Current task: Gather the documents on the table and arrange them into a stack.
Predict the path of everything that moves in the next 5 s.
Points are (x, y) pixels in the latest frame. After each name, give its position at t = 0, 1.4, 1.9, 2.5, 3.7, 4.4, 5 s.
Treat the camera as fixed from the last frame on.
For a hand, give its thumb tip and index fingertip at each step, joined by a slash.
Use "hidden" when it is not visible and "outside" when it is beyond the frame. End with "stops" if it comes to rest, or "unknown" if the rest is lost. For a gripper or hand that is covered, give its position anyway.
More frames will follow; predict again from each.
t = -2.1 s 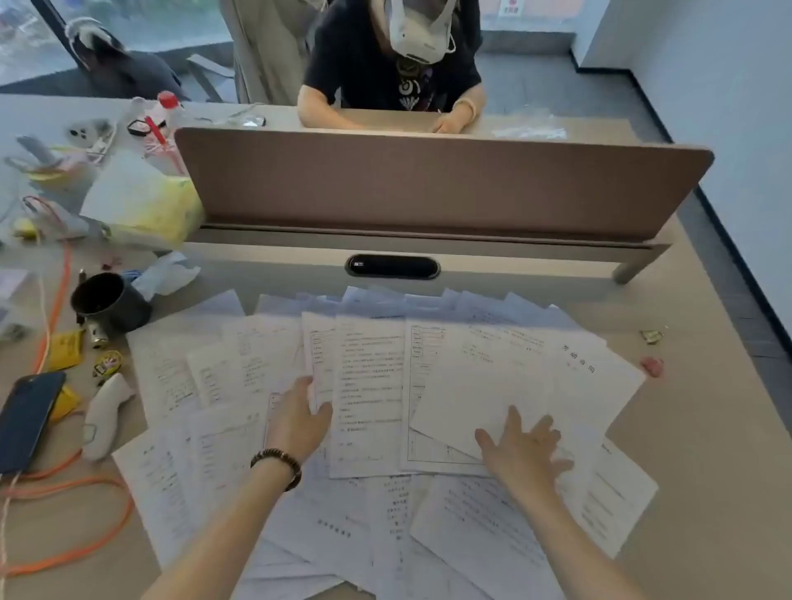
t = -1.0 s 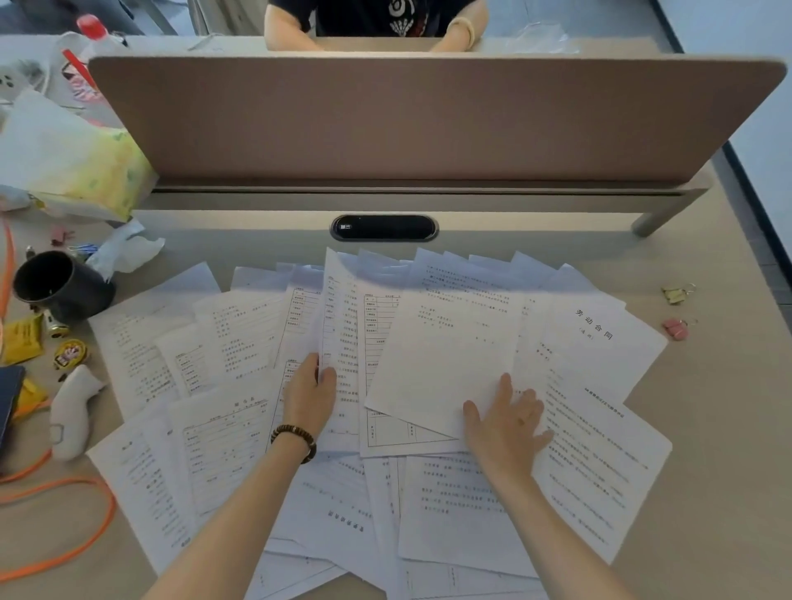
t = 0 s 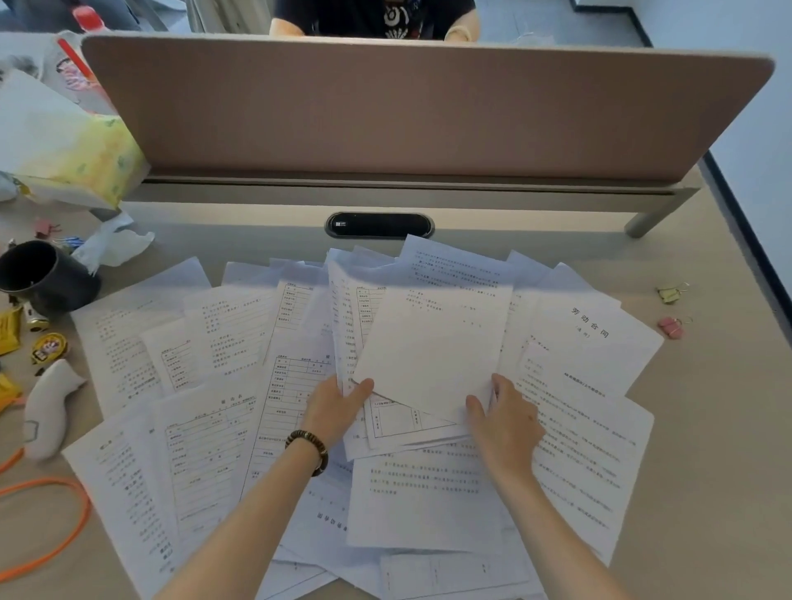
stack of white documents: (423, 353) (430, 373) (429, 364) (422, 384) (409, 343) (376, 424) (397, 360)
left hand: (371, 378)/(370, 378) (380, 388)/(379, 373) (379, 396)/(383, 373) (374, 415)/(376, 377) (336, 398)/(333, 389) (326, 420)/(323, 405) (346, 404)/(351, 371)
right hand: (473, 395)/(496, 376) (488, 398)/(489, 377) (496, 394)/(489, 393) (480, 407)/(484, 386) (466, 403)/(468, 412) (433, 417)/(459, 403) (445, 373)/(459, 346)

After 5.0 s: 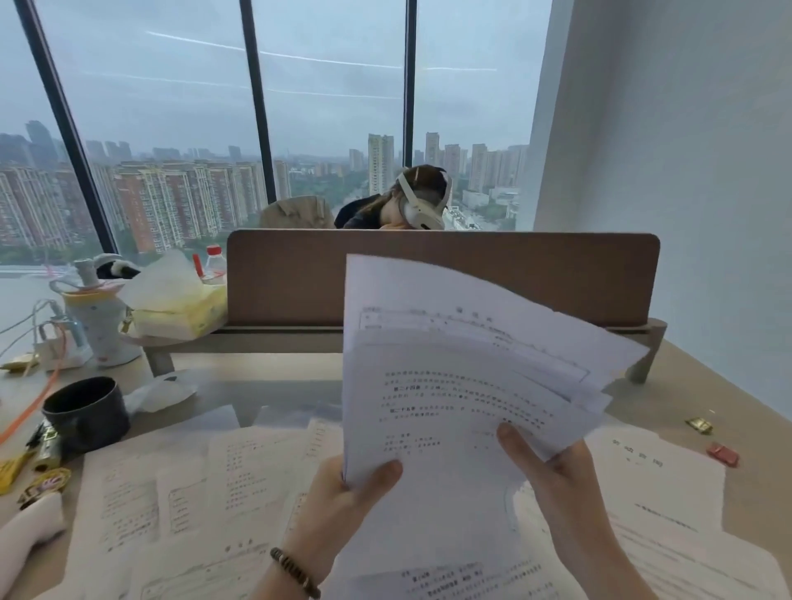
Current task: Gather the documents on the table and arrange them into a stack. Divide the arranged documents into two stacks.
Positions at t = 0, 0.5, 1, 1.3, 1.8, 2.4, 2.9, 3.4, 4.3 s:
stack of white documents: (452, 414) (437, 377) (452, 434) (441, 445) (451, 466) (437, 476) (416, 457) (443, 443) (410, 565)
batch of dense text pages: (687, 563) (687, 563) (687, 563) (687, 563) (687, 563) (687, 563) (687, 563) (687, 563) outside
left hand: (403, 466)/(403, 443) (380, 447)/(378, 442) (402, 502)/(401, 479) (395, 515)/(394, 480) (394, 510)/(397, 484) (385, 490)/(390, 468) (371, 451)/(373, 443) (389, 478)/(389, 446) (357, 549)/(366, 563)
right hand: (502, 428)/(510, 392) (525, 377)/(520, 362) (521, 318)/(505, 221) (524, 301)/(483, 265) (543, 340)/(493, 328) (549, 415)/(541, 364) (551, 470)/(511, 410) (515, 457)/(506, 428) outside/(554, 547)

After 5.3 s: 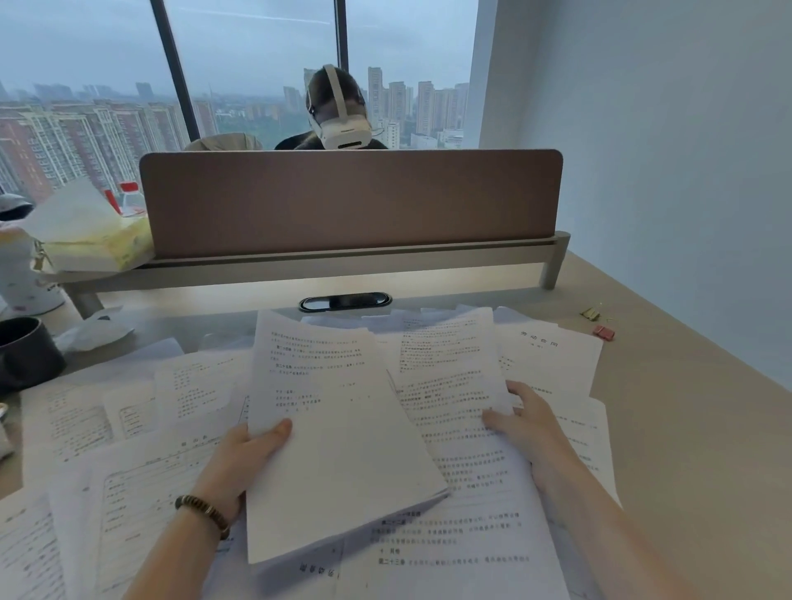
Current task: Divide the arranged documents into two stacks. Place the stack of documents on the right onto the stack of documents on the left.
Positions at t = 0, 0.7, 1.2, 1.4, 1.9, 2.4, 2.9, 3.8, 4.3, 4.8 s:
stack of white documents: (334, 433) (336, 426) (337, 434) (343, 436) (351, 443) (349, 439) (359, 447) (363, 450) (353, 448) (393, 444)
batch of dense text pages: (458, 476) (497, 490) (502, 483) (502, 483) (499, 469) (521, 456) (522, 460) (511, 456) (519, 417) (389, 440)
left hand: (290, 423)/(299, 423) (292, 419)/(301, 418) (295, 424)/(303, 420) (299, 426)/(308, 426) (306, 431)/(314, 432) (304, 430)/(315, 431) (312, 438)/(321, 444) (318, 439)/(325, 442) (313, 434)/(323, 439) (311, 415)/(328, 409)
right hand: (480, 418)/(487, 390) (530, 434)/(535, 417) (531, 413)/(539, 440) (522, 422)/(524, 430) (517, 437)/(521, 414) (566, 419)/(575, 451) (554, 429)/(572, 419) (524, 430)/(532, 408) (539, 304)/(519, 287) (453, 403)/(444, 385)

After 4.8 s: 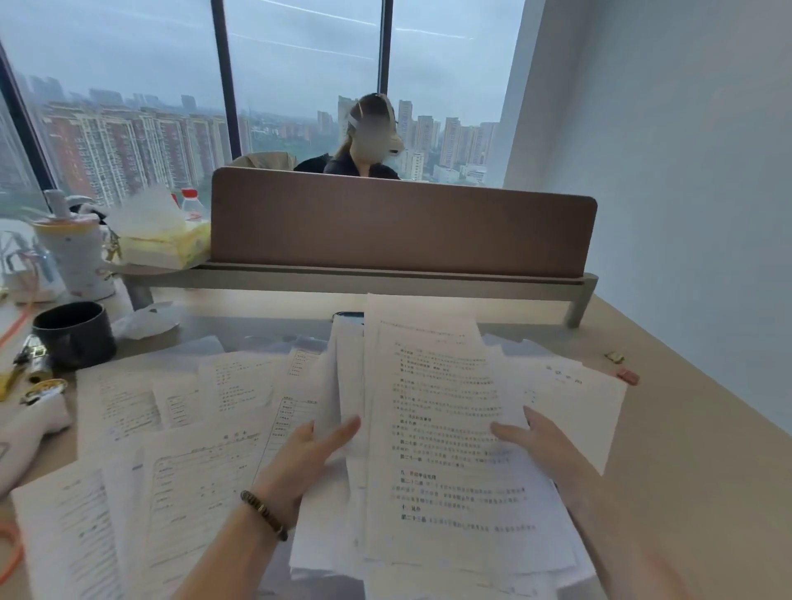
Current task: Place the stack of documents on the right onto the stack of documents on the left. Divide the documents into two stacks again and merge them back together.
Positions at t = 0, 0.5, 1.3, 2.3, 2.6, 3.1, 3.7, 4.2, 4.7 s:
stack of white documents: (427, 458) (408, 427) (413, 389) (422, 402) (424, 398) (423, 391) (393, 443) (391, 443) (308, 436)
batch of printed forms: hidden hidden (494, 515) (494, 515) (494, 515) (494, 515) (543, 501) (519, 484) (456, 479)
left hand: (357, 420)/(368, 417) (359, 427)/(367, 413) (385, 403)/(372, 373) (380, 402)/(382, 369) (376, 392)/(377, 368) (382, 414)/(391, 388) (348, 431)/(353, 445) (349, 430)/(356, 444) (266, 416)/(271, 428)
right hand: (486, 426)/(477, 407) (459, 421)/(457, 391) (469, 404)/(472, 373) (497, 323)/(524, 264) (513, 320)/(551, 267) (474, 402)/(474, 393) (506, 444)/(524, 435) (485, 441)/(507, 411) (477, 455)/(491, 436)

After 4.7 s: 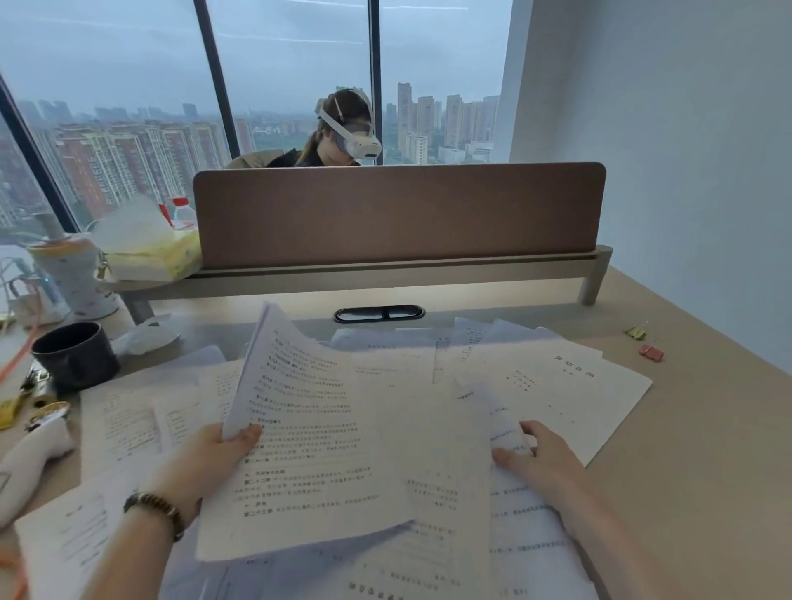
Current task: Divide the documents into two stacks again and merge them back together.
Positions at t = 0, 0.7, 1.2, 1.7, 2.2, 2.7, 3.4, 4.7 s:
stack of white documents: (307, 445) (333, 460) (344, 468) (345, 462) (375, 466) (392, 463) (348, 463) (403, 460)
batch of printed forms: (452, 495) (451, 514) (458, 514) (467, 513) (492, 516) (503, 524) (497, 534) (372, 513)
left hand: (261, 428)/(268, 440) (286, 453)/(295, 462) (300, 454)/(309, 462) (301, 447)/(310, 452) (334, 452)/(340, 456) (342, 453)/(353, 450) (313, 452)/(322, 452) (348, 439)/(354, 425)
right hand: (487, 452)/(503, 431) (468, 447)/(487, 434) (486, 450)/(493, 442) (491, 450)/(497, 444) (508, 447)/(504, 424) (489, 472)/(494, 425) (490, 416)/(488, 408) (455, 417)/(448, 397)

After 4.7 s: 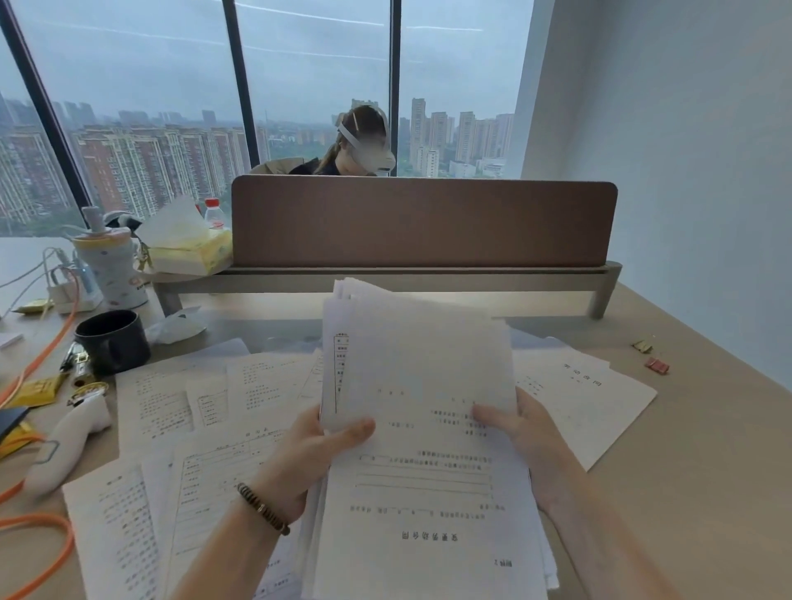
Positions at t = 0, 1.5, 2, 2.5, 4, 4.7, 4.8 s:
stack of white documents: (423, 445) (408, 395) (385, 405) (353, 454) (399, 448) (388, 457) (390, 456)
sheet with short text: hidden hidden (503, 406) (474, 416) (407, 436) hidden hidden
papers with contract cover page: (575, 396) (575, 396) (575, 396) (575, 396) (575, 396) (545, 395) (535, 397)
left hand: (377, 421)/(378, 412) (373, 409)/(367, 382) (341, 395)/(347, 401) (308, 441)/(315, 451) (352, 416)/(359, 409) (344, 438)/(349, 439) (344, 438)/(350, 441)
right hand: (472, 409)/(466, 392) (475, 412)/(472, 385) (460, 411)/(460, 402) (495, 440)/(525, 416) (478, 439)/(461, 436) (524, 428)/(563, 405) (524, 434)/(551, 399)

